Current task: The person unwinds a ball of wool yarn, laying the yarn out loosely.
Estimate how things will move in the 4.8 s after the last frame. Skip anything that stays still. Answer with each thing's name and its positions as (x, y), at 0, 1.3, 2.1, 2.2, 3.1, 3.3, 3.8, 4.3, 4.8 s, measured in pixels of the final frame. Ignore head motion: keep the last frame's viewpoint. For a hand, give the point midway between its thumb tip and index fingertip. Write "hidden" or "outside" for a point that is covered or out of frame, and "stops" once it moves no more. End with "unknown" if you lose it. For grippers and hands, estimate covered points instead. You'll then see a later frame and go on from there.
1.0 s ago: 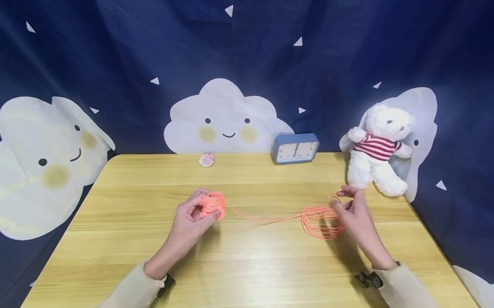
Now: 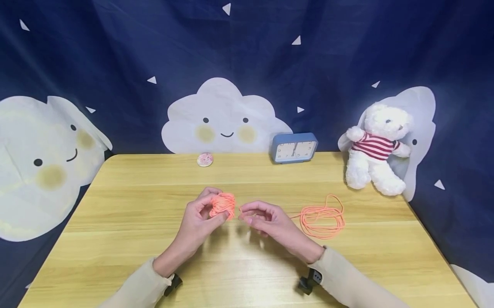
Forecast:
orange yarn ball: (222, 206) (196, 207) (189, 199) (189, 199) (208, 198) (210, 200) (218, 203) (220, 203) (205, 210)
left hand: (227, 211) (201, 211) (193, 204) (192, 203) (208, 204) (210, 208) (217, 213) (218, 214) (205, 214)
right hand: (242, 216) (317, 205) (350, 207) (350, 208) (338, 204) (318, 202) (256, 211) (249, 223) (276, 215)

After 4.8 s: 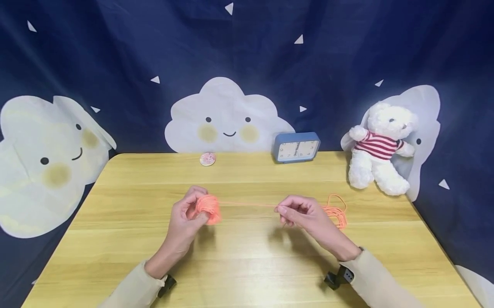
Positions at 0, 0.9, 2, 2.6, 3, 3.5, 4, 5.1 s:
orange yarn ball: (208, 209) (189, 206) (188, 198) (183, 195) (196, 197) (204, 198) (217, 204) (206, 208)
left hand: (208, 212) (195, 207) (191, 199) (187, 196) (200, 199) (208, 202) (224, 211) (205, 213)
right hand: (278, 214) (335, 209) (343, 208) (347, 212) (348, 206) (310, 202) (243, 214) (267, 221)

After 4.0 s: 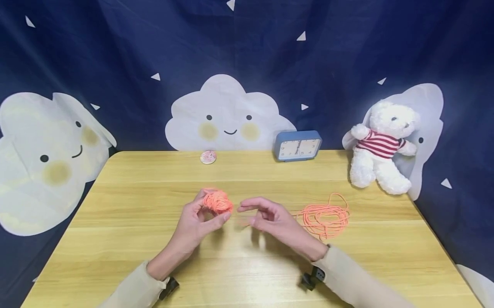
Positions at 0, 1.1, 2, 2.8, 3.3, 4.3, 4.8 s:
orange yarn ball: (218, 203) (207, 207) (198, 205) (199, 203) (203, 203) (215, 204) (216, 205)
left hand: (225, 210) (206, 211) (199, 207) (200, 206) (204, 203) (215, 205) (216, 206)
right hand: (244, 213) (269, 219) (316, 211) (345, 210) (345, 213) (315, 200) (267, 205)

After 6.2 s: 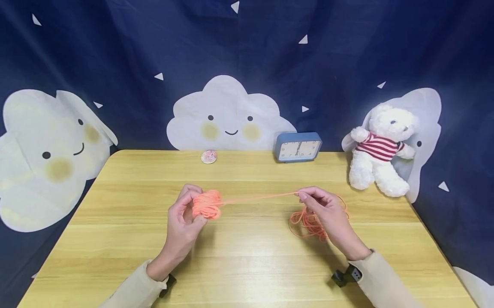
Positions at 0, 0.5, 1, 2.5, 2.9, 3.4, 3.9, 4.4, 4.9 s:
orange yarn ball: (207, 204) (198, 205) (198, 206) (205, 202) (211, 202) (216, 205) (219, 206) (216, 203) (210, 204)
left hand: (205, 212) (203, 207) (204, 209) (210, 204) (216, 204) (222, 208) (224, 211) (221, 207) (215, 210)
right hand: (299, 196) (319, 196) (337, 196) (346, 209) (345, 200) (273, 211) (248, 221) (278, 214) (315, 200)

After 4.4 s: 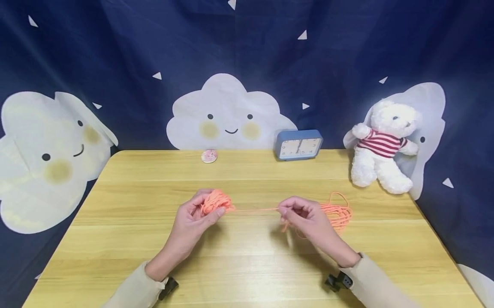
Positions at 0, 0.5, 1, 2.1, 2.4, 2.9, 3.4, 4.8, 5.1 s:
orange yarn ball: (216, 203) (210, 204) (204, 203) (195, 198) (196, 198) (199, 198) (201, 198) (202, 203) (202, 202)
left hand: (221, 207) (215, 210) (208, 204) (195, 196) (197, 196) (200, 196) (205, 199) (209, 205) (208, 205)
right hand: (278, 213) (316, 199) (338, 193) (362, 196) (355, 208) (347, 202) (278, 209) (325, 200) (346, 199)

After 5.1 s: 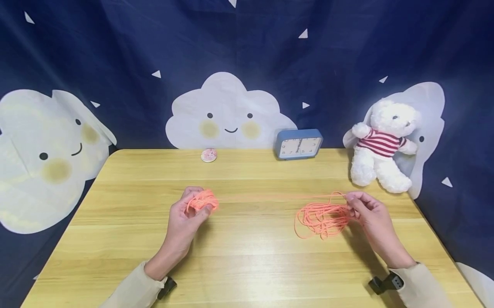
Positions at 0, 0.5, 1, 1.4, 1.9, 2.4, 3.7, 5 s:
orange yarn ball: (202, 202) (204, 201) (201, 201) (206, 202) (213, 203) (213, 206) (205, 206) (197, 198)
left hand: (209, 204) (203, 209) (204, 203) (209, 205) (216, 205) (221, 208) (213, 209) (201, 206)
right hand: (347, 198) (366, 195) (360, 205) (353, 208) (318, 205) (264, 221) (337, 200) (371, 196)

